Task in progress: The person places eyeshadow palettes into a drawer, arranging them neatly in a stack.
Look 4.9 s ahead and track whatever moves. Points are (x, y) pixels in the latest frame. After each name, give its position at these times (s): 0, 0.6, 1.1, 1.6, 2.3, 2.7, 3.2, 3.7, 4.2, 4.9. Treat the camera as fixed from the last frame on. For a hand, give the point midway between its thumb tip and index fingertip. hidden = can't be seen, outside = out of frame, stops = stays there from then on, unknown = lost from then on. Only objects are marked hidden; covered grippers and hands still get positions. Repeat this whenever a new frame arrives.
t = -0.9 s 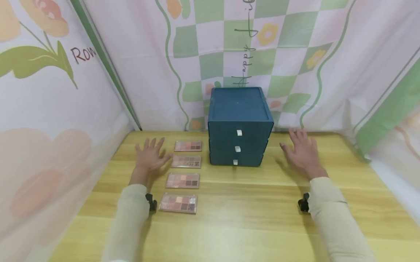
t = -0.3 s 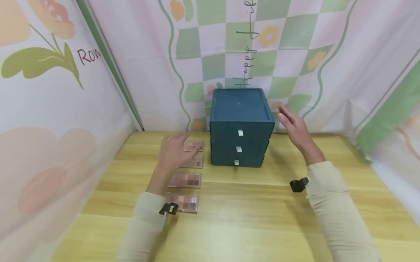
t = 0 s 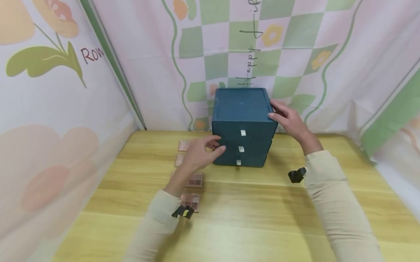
teal plastic drawer with white pull tab: (244, 131) (244, 129) (244, 129) (245, 133) (245, 136) (246, 138) (247, 140) (247, 142) (247, 145) (248, 148)
left hand: (232, 143) (256, 133) (257, 134) (257, 139) (258, 143) (258, 146) (259, 151) (259, 156) (260, 160) (262, 169)

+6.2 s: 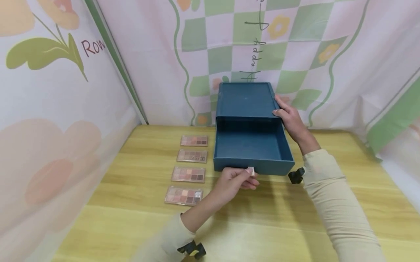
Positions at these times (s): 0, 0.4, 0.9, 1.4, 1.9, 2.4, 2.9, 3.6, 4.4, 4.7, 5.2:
pink eyeshadow palette: (194, 140) (194, 140) (194, 140) (194, 140) (194, 140) (194, 140) (197, 140) (197, 140) (196, 136) (195, 132) (194, 130)
left hand: (265, 175) (252, 183) (205, 148) (197, 134) (194, 130) (196, 135) (197, 141) (196, 142) (194, 139) (192, 135) (190, 134)

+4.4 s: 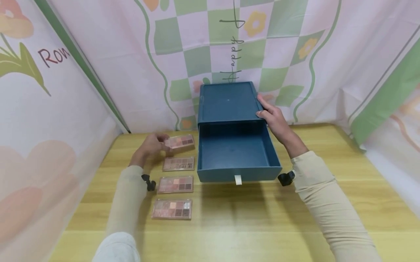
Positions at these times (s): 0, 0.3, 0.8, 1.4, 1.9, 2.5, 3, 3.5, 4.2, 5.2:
pink eyeshadow palette: (179, 143) (177, 139) (175, 137) (174, 131) (173, 128) (184, 129) (204, 136) (226, 140) (243, 147) (245, 150)
left hand: (179, 145) (176, 142) (173, 141) (171, 136) (168, 134) (178, 135) (197, 140) (220, 142) (239, 147) (243, 149)

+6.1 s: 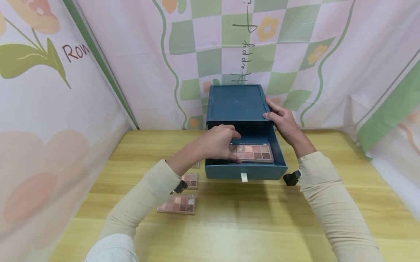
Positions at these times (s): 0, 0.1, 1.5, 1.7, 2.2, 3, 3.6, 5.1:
beige eyeshadow palette with lettering: (195, 164) (195, 164) (195, 164) (195, 164) (195, 164) (202, 160) (201, 161) (205, 151)
left hand: (250, 149) (250, 148) (186, 141) (183, 147) (181, 155) (184, 160) (187, 161) (180, 155)

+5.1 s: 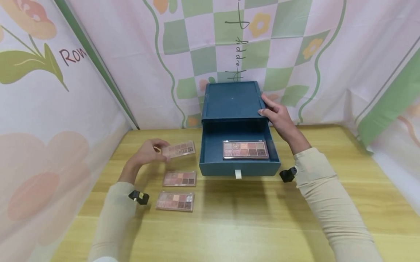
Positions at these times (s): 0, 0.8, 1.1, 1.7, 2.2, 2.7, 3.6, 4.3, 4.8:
beige eyeshadow palette with lettering: (178, 150) (178, 143) (177, 141) (184, 137) (197, 136) (214, 136) (240, 143) (246, 146) (246, 147)
left hand: (178, 153) (175, 147) (174, 144) (181, 142) (193, 140) (209, 140) (237, 144) (243, 147) (244, 147)

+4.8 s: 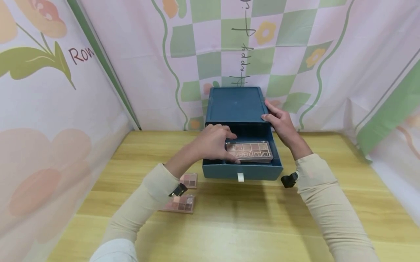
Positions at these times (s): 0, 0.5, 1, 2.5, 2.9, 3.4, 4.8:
left hand: (247, 150) (240, 144) (215, 139) (179, 173) (181, 177) (183, 181) (180, 182)

